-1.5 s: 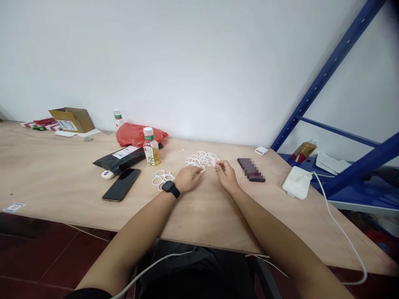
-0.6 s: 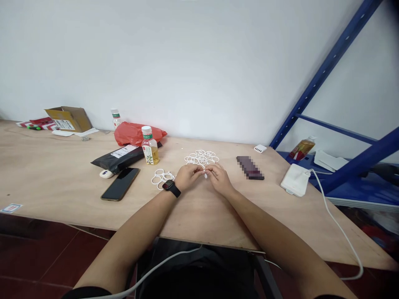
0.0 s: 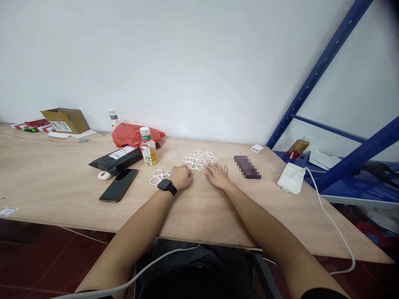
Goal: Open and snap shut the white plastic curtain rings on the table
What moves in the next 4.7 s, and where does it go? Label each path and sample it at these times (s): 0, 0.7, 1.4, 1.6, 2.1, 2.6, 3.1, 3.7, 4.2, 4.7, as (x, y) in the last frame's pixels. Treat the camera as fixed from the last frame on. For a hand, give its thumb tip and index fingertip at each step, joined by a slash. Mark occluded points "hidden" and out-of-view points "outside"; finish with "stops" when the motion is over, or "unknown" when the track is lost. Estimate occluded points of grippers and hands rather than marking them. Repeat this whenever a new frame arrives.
left hand: (189, 176)/(189, 178) (201, 173)/(201, 170) (202, 171)/(202, 173) (201, 171)/(201, 170) (192, 181)/(192, 181) (188, 171)/(188, 171) (201, 170)/(200, 171) (202, 171)/(203, 172) (202, 170)/(201, 173) (185, 175)/(185, 175)

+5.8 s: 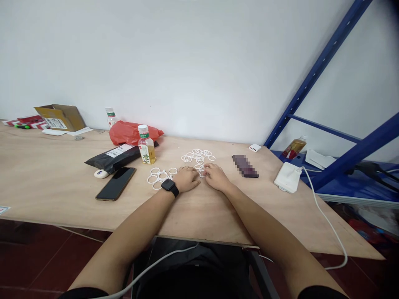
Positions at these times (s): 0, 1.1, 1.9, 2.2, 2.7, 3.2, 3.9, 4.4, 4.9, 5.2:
white plastic curtain ring: hidden hidden hidden hidden (197, 168) (201, 169) (184, 163) hidden hidden hidden
white plastic curtain ring: hidden hidden hidden hidden hidden hidden (199, 169) (200, 169) (206, 174) (200, 173)
left hand: (200, 181)/(200, 177) (202, 169)/(204, 169) (201, 169)/(200, 171) (201, 167)/(201, 166) (185, 173)/(186, 174) (200, 169)/(200, 169) (188, 162)/(187, 162) (201, 173)/(202, 167) (202, 172)/(201, 171) (200, 170)/(199, 172)
right hand: (208, 176)/(204, 176) (204, 170)/(199, 169) (203, 169)/(200, 170) (203, 167)/(201, 166) (201, 176)/(197, 173) (202, 168)/(201, 167) (203, 173)/(198, 166) (201, 170)/(200, 167) (202, 167)/(204, 163) (203, 166)/(203, 164)

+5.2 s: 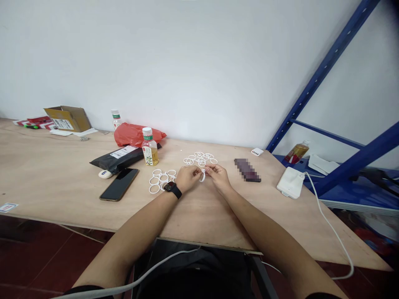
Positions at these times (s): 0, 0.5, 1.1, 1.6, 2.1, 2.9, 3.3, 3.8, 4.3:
white plastic curtain ring: (203, 175) (202, 177) (195, 186) stops
left hand: (202, 173)/(201, 174) (204, 172)/(202, 175) (198, 177)/(195, 175) (199, 172)/(200, 166) (201, 170)/(200, 172) (196, 178)/(194, 177) (194, 166)/(195, 163) (201, 169)/(201, 169) (201, 169)/(201, 171)
right hand: (205, 169)/(205, 166) (203, 172)/(203, 172) (209, 170)/(209, 163) (205, 168)/(204, 163) (202, 171)/(199, 172) (205, 173)/(202, 172) (204, 169)/(202, 167) (204, 168)/(203, 167) (202, 170)/(200, 171)

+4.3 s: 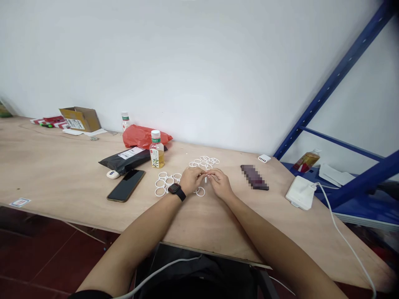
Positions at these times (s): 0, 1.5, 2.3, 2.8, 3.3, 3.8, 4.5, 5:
white plastic curtain ring: hidden hidden hidden (197, 166) (200, 166) (205, 173) (213, 194) (213, 194)
left hand: (207, 174)/(207, 175) (208, 174)/(207, 174) (207, 174)/(205, 176) (192, 162)/(193, 162) (197, 165)/(197, 162) (204, 171)/(204, 171) (193, 169)/(193, 171) (202, 172)/(204, 170)
right hand: (208, 175)/(206, 175) (209, 176)/(207, 176) (211, 174)/(208, 175) (202, 168)/(198, 165) (203, 168)/(202, 169) (206, 171)/(204, 171) (194, 168)/(191, 165) (205, 171)/(202, 173)

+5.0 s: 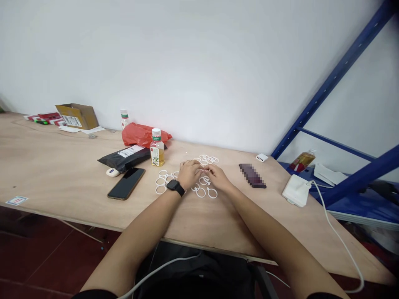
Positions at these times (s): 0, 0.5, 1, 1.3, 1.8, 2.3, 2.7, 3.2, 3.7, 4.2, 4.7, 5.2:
white plastic curtain ring: hidden hidden hidden hidden hidden hidden (198, 164) (205, 172) (204, 174) hidden hidden hidden
white plastic curtain ring: hidden hidden hidden hidden hidden hidden hidden hidden hidden (211, 164) (202, 168) (203, 172)
left hand: (202, 171)/(204, 169) (206, 173)/(205, 172) (204, 175)/(203, 168) (205, 180)/(202, 175) (205, 174)/(206, 167) (202, 176)/(201, 171) (196, 175)/(198, 172) (205, 172)/(206, 172) (202, 170)/(203, 172) (204, 176)/(203, 176) (200, 167)/(201, 165) (202, 169)/(203, 169)
right hand: (205, 170)/(202, 172) (208, 171)/(207, 166) (209, 168)/(207, 163) (206, 168)/(206, 163) (209, 173)/(207, 168) (207, 165)/(205, 162) (202, 167)/(199, 166) (206, 172)/(206, 170) (208, 166)/(208, 164) (211, 167)/(211, 167) (204, 171)/(202, 172) (206, 168)/(204, 168)

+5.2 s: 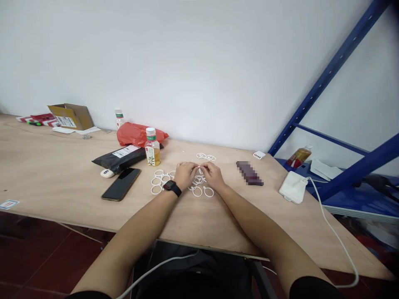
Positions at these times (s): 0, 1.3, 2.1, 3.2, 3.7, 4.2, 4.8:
white plastic curtain ring: hidden (210, 157) (200, 166) (200, 167) hidden hidden hidden
white plastic curtain ring: hidden hidden hidden hidden (208, 165) (197, 166) (199, 168)
left hand: (198, 167)/(199, 168) (202, 174)/(199, 175) (199, 167)/(202, 165) (199, 166)/(197, 165) (193, 172)/(193, 175) (198, 166)/(197, 166) (197, 167)/(198, 167)
right hand: (202, 166)/(200, 166) (211, 162)/(207, 157) (202, 166)/(200, 165) (201, 165)/(200, 165) (209, 167)/(207, 166) (199, 165)/(196, 164) (201, 164)/(200, 160)

